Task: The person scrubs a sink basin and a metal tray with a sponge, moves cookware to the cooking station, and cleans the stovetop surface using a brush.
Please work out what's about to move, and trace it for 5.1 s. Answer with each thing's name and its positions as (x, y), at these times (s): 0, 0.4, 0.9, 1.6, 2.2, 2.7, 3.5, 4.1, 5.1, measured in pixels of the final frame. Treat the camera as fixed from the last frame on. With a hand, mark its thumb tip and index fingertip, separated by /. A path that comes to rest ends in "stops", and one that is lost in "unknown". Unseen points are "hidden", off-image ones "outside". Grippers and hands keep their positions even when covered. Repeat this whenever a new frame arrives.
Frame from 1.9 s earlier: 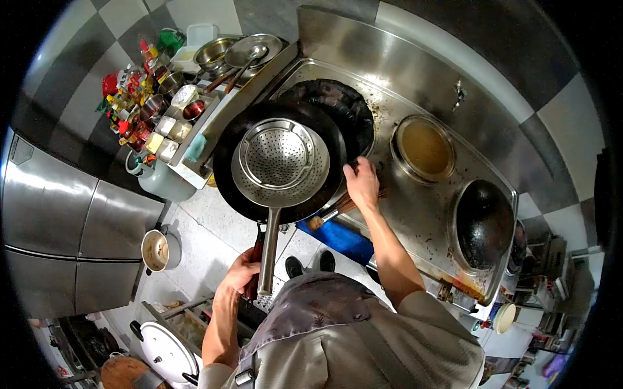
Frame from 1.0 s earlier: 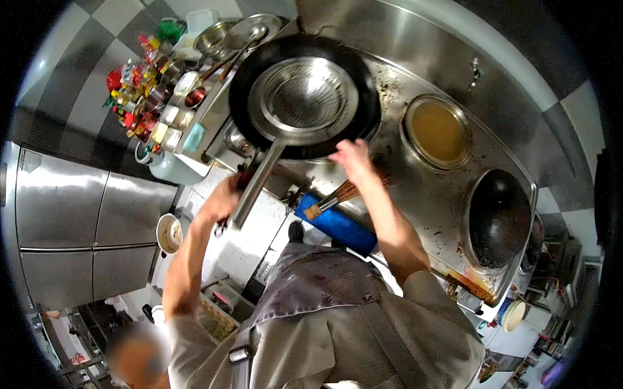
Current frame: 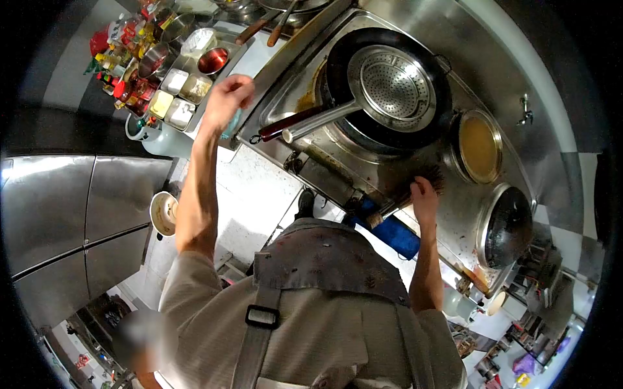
bamboo wok brush: (401, 201) (401, 201) (413, 197) (490, 294) (507, 287) (503, 308) (493, 294) (486, 279) (462, 255)
left hand: (253, 89)/(253, 88) (257, 176)/(258, 177) (321, 216)/(321, 217) (431, 230)/(431, 230) (433, 277)/(432, 276) (447, 283)/(447, 282) (452, 287)/(452, 284) (443, 279)/(443, 277) (413, 254)/(418, 245)
right hand: (413, 184)/(415, 178) (405, 210)/(401, 194) (403, 202)/(404, 190) (487, 301)/(494, 301) (501, 287)/(509, 283) (498, 309)/(507, 309) (492, 299)/(499, 295) (488, 284)/(494, 279) (467, 266)/(468, 261)

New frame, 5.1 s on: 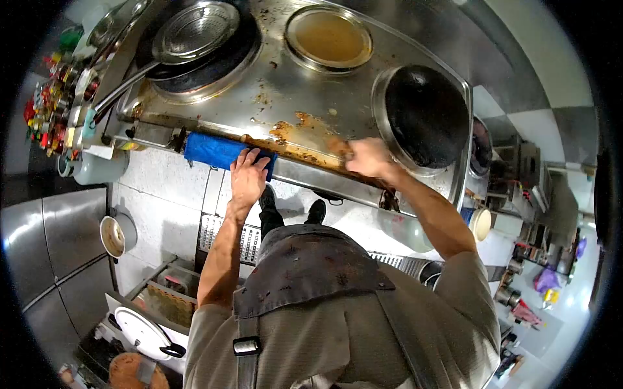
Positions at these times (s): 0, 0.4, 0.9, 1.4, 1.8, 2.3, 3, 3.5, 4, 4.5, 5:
bamboo wok brush: (341, 151) (229, 109) (305, 99) (334, 122) (258, 118) (250, 113) (321, 143) (429, 188) (377, 166) (493, 192) (445, 205)
blue cloth: (224, 153) (218, 155) (199, 198) (176, 216) (121, 204) (44, 127) (98, 128) stops
left hand: (264, 171)/(266, 158) (257, 176)/(259, 168) (187, 191)/(188, 189) (160, 216)/(163, 215) (88, 213)/(89, 215) (42, 131)/(41, 128) (142, 181)/(142, 178) (240, 171)/(238, 169) (320, 162)/(324, 153) (305, 162)/(305, 156) (364, 189)/(364, 182)
right hand: (354, 162)/(356, 156) (223, 105)/(229, 102) (299, 105)/(305, 89) (317, 126)/(326, 113) (258, 128)/(256, 110) (251, 121)/(255, 106) (312, 145)/(326, 138) (420, 184)/(433, 181) (354, 175)/(366, 157) (486, 190)/(497, 188) (440, 208)/(450, 200)

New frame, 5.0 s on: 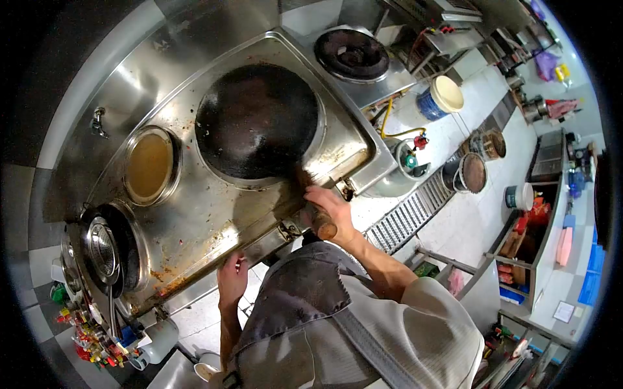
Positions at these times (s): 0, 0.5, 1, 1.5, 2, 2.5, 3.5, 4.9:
bamboo wok brush: (314, 202) (317, 187) (233, 242) (221, 87) (280, 31) (227, 34) (171, 196) (187, 249)
left hand: (244, 262)/(241, 254) (240, 271)/(237, 263) (206, 294)/(205, 288) (201, 287)/(200, 283) (207, 264)/(206, 260) (208, 264)/(207, 259) (202, 275)/(200, 269) (198, 313)/(195, 307)
right hand: (314, 210)/(312, 194) (315, 198)/(313, 185) (231, 263)/(220, 243) (213, 105)/(215, 81) (271, 30)/(281, 29) (218, 44)/(225, 38) (178, 201)/(162, 193) (190, 255)/(175, 247)

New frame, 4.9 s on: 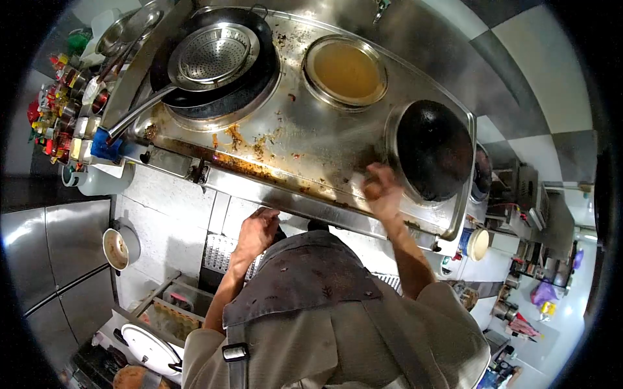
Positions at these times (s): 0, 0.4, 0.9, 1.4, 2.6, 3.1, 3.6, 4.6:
bamboo wok brush: (372, 177) (381, 201) (281, 156) (234, 157) (247, 134) (339, 52) (392, 46) (286, 4)
left hand: (274, 222)/(276, 213) (263, 224)/(266, 219) (261, 224)/(262, 215) (236, 238)/(236, 229) (184, 216)/(186, 209) (191, 204)/(195, 197) (201, 188)/(203, 184) (208, 191)/(210, 187)
right hand: (359, 180)/(366, 164) (369, 199)/(379, 186) (276, 165)/(282, 155) (227, 160)/(236, 155) (240, 144)/(240, 128) (324, 55)/(331, 44) (382, 48)/(392, 47) (282, 11)/(285, 1)

